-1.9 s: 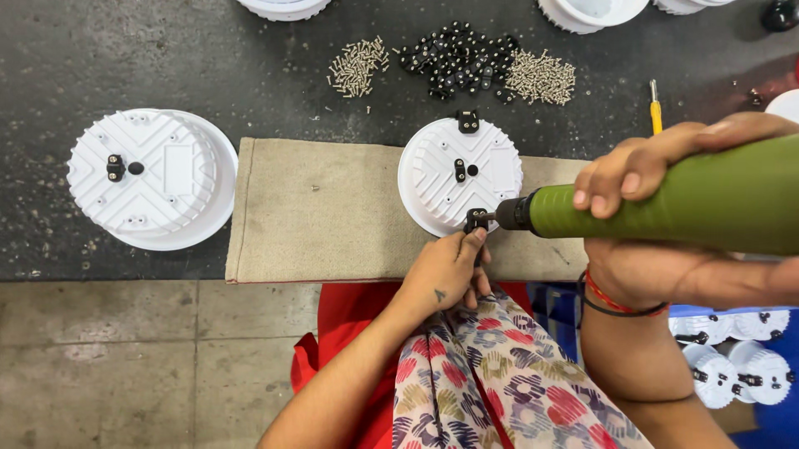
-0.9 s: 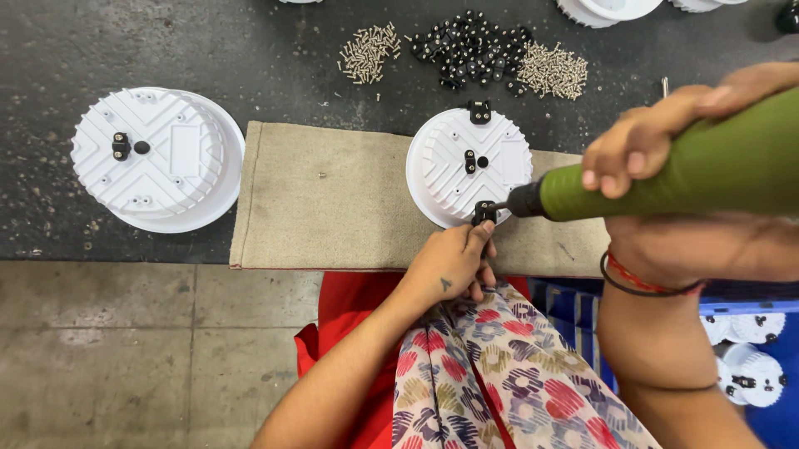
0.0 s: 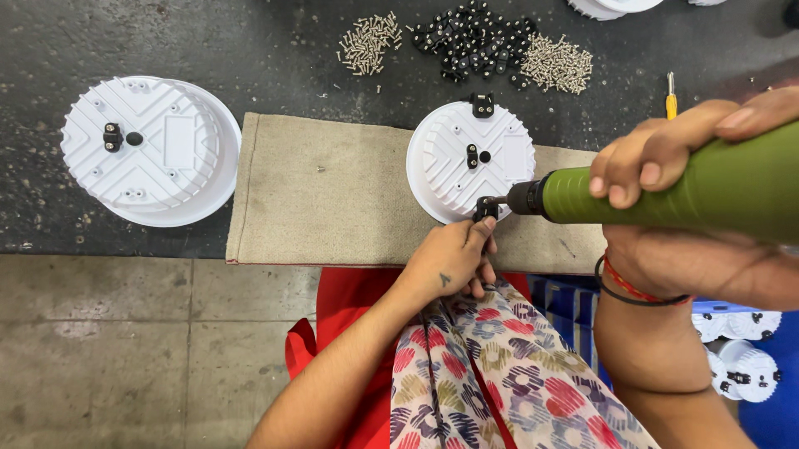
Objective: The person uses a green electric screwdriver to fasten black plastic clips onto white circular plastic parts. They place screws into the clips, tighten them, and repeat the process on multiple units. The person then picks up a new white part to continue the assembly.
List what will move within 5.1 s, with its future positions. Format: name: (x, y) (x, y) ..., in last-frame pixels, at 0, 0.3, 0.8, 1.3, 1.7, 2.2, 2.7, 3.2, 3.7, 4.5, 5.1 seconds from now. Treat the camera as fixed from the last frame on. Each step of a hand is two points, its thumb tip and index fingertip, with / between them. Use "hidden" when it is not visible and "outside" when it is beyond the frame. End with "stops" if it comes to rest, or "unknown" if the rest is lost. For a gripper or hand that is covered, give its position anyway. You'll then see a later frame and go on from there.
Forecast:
green electric screwdriver: (662, 190) (659, 197) (668, 176) (670, 180) (671, 169) (663, 184) (661, 185) (660, 177) (663, 170) (669, 169) (662, 169)
right hand: outside/(723, 133) outside/(692, 161) outside/(688, 105) outside/(680, 145) outside/(719, 135) outside/(703, 139) outside/(708, 138) outside/(668, 150) outside/(672, 128) outside/(727, 135) outside/(684, 132)

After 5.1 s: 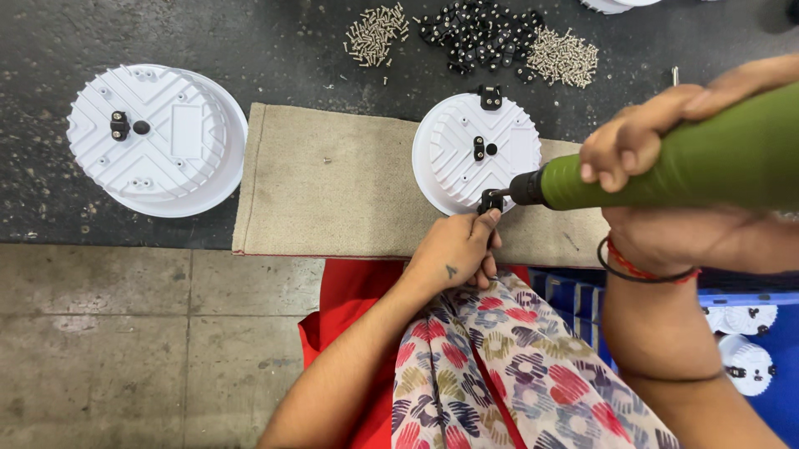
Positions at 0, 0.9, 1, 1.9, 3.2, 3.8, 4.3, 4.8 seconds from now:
green electric screwdriver: (668, 162) (666, 151) (661, 142) (669, 163) (753, 153) (724, 150) (690, 163) (668, 171)
black plastic clip: (491, 202) (490, 202) (489, 203) (489, 201) (474, 196) (479, 200) stops
left hand: (495, 212)/(493, 249) (493, 213)/(492, 251) (491, 213)/(491, 251) (492, 209)/(490, 247) (475, 205)/(474, 235) (480, 211)/(477, 238) (481, 212)/(477, 255) (487, 215)/(482, 258)
right hand: outside/(690, 126) outside/(673, 118) outside/(667, 115) outside/(716, 118) outside/(762, 112) outside/(685, 126) outside/(677, 145) outside/(694, 141)

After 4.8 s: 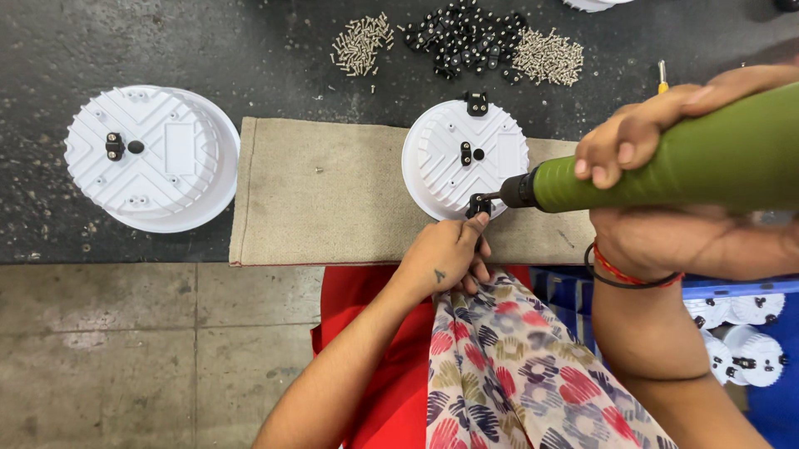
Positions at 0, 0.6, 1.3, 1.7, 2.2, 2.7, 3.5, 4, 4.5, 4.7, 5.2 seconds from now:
green electric screwdriver: (655, 165) (654, 165) (657, 154) (655, 167) (649, 166) (652, 192) (751, 154) (711, 168) (679, 171) (676, 170) (674, 142)
black plastic clip: (478, 206) (482, 205) (483, 203) (484, 203) (485, 204) (483, 210) (450, 205) (465, 207) (474, 207) stops
left hand: (482, 215)/(480, 259) (484, 215)/(481, 259) (486, 212)/(483, 257) (486, 212)/(482, 257) (487, 214)/(484, 258) (486, 218)/(485, 262) (453, 218)/(437, 252) (473, 219)/(431, 219) (477, 224)/(448, 223) (479, 223)/(448, 225) (480, 220)/(459, 221)
right hand: outside/(680, 134) outside/(693, 129) outside/(732, 97) outside/(716, 132) outside/(718, 123) (761, 196)/(682, 145) outside/(681, 131) outside/(673, 144) outside/(681, 146) outside/(676, 144) outside/(689, 109)

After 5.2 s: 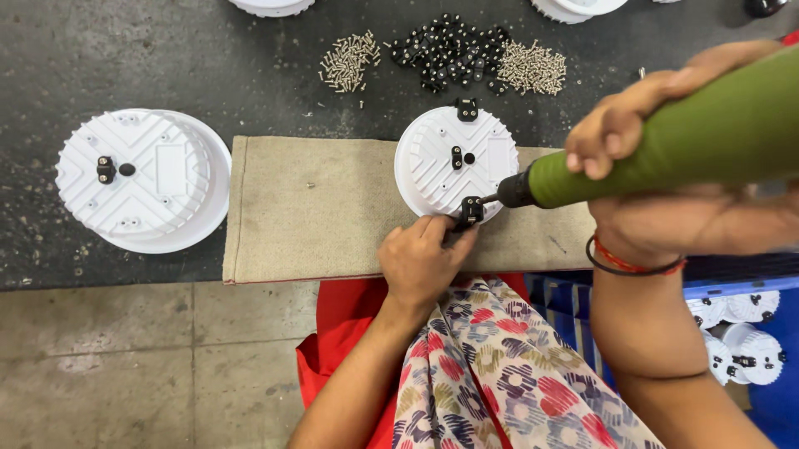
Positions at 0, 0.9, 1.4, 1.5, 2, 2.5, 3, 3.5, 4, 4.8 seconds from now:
green electric screwdriver: (655, 147) (640, 160) (650, 152) (644, 152) (631, 161) (629, 122) (644, 152) (637, 151) (628, 152) (648, 128)
left hand: (473, 228)/(452, 229) (478, 233)/(454, 233) (476, 232)/(454, 230) (476, 232)/(453, 233) (477, 232)/(454, 234) (478, 230)/(453, 234) (475, 231)/(448, 240) (480, 233)/(453, 244) (484, 234)/(457, 241) (491, 220)/(467, 251)
right hand: outside/(667, 115) (784, 174)/(669, 105) outside/(715, 102) outside/(705, 103) (792, 189)/(685, 115) (759, 97)/(660, 80) (781, 151)/(680, 103) (785, 162)/(681, 95) (727, 126)/(676, 91) outside/(705, 71)

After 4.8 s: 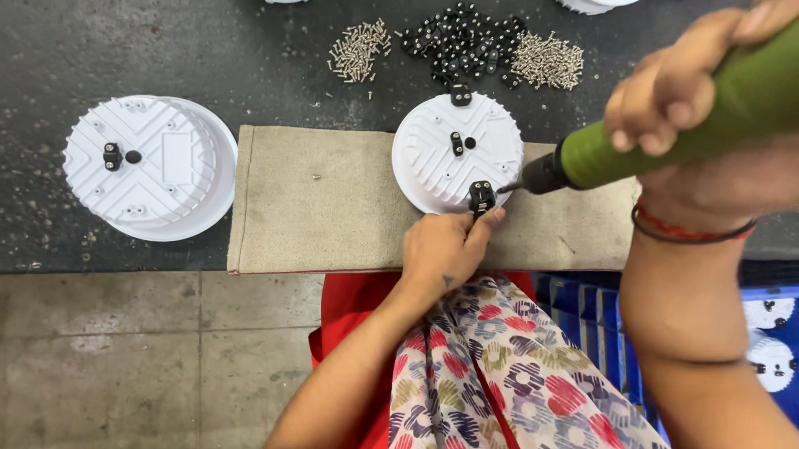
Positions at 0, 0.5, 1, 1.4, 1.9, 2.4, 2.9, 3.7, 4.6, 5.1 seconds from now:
green electric screwdriver: (668, 127) (668, 152) (661, 161) (665, 165) (667, 167) (661, 167) (688, 135) (663, 126) (762, 179) hidden
black plastic clip: (481, 197) (487, 218) (489, 220) (490, 216) (489, 216) (487, 218) (481, 210) (483, 215) (442, 216) (379, 195)
white round ribbed plastic housing: (457, 155) (460, 171) stops
left hand: (499, 217)/(473, 247) (503, 233)/(470, 256) (503, 234)/(472, 258) (504, 230)/(472, 255) (504, 231)/(472, 254) (504, 232)/(470, 256) (501, 226)/(466, 254) (503, 232)/(466, 254) (445, 215)/(445, 265) (362, 188)/(388, 223)
right hand: outside/(733, 68) outside/(709, 105) outside/(696, 108) outside/(723, 100) outside/(727, 111) (794, 160)/(686, 120) outside/(743, 85) outside/(639, 103) (794, 218)/(679, 162) (419, 167)/(380, 168)

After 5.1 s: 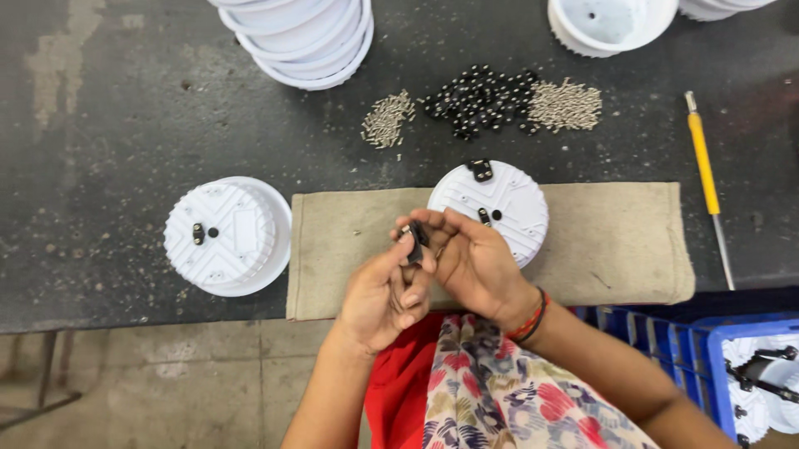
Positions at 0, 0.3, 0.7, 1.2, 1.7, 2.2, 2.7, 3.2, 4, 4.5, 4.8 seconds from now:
black plastic clip: (413, 238) (362, 231) (305, 241) (314, 238) (480, 268) (584, 199) (567, 194) (544, 197) (478, 304) (487, 251) (490, 257)
pair of small silver screws: hidden (433, 273) (428, 269) (366, 230) (358, 229) stops
left hand: (398, 234)/(423, 265) (374, 239)/(382, 272) (322, 236)/(345, 255) (332, 234)/(349, 249) (482, 297)/(469, 291) (401, 160)/(400, 149) (364, 174)/(360, 163) (405, 208)/(402, 196) (483, 318)/(474, 302) (495, 266)/(486, 230) (505, 270)/(491, 215)
right hand: (450, 209)/(413, 213) (479, 213)/(453, 215) (443, 287)/(441, 280) (382, 234)/(367, 224) (480, 287)/(486, 265) (580, 207)/(581, 204) (560, 204)/(560, 201) (544, 208)/(539, 202) (486, 338)/(491, 310) (485, 278)/(499, 273) (487, 290)/(506, 279)

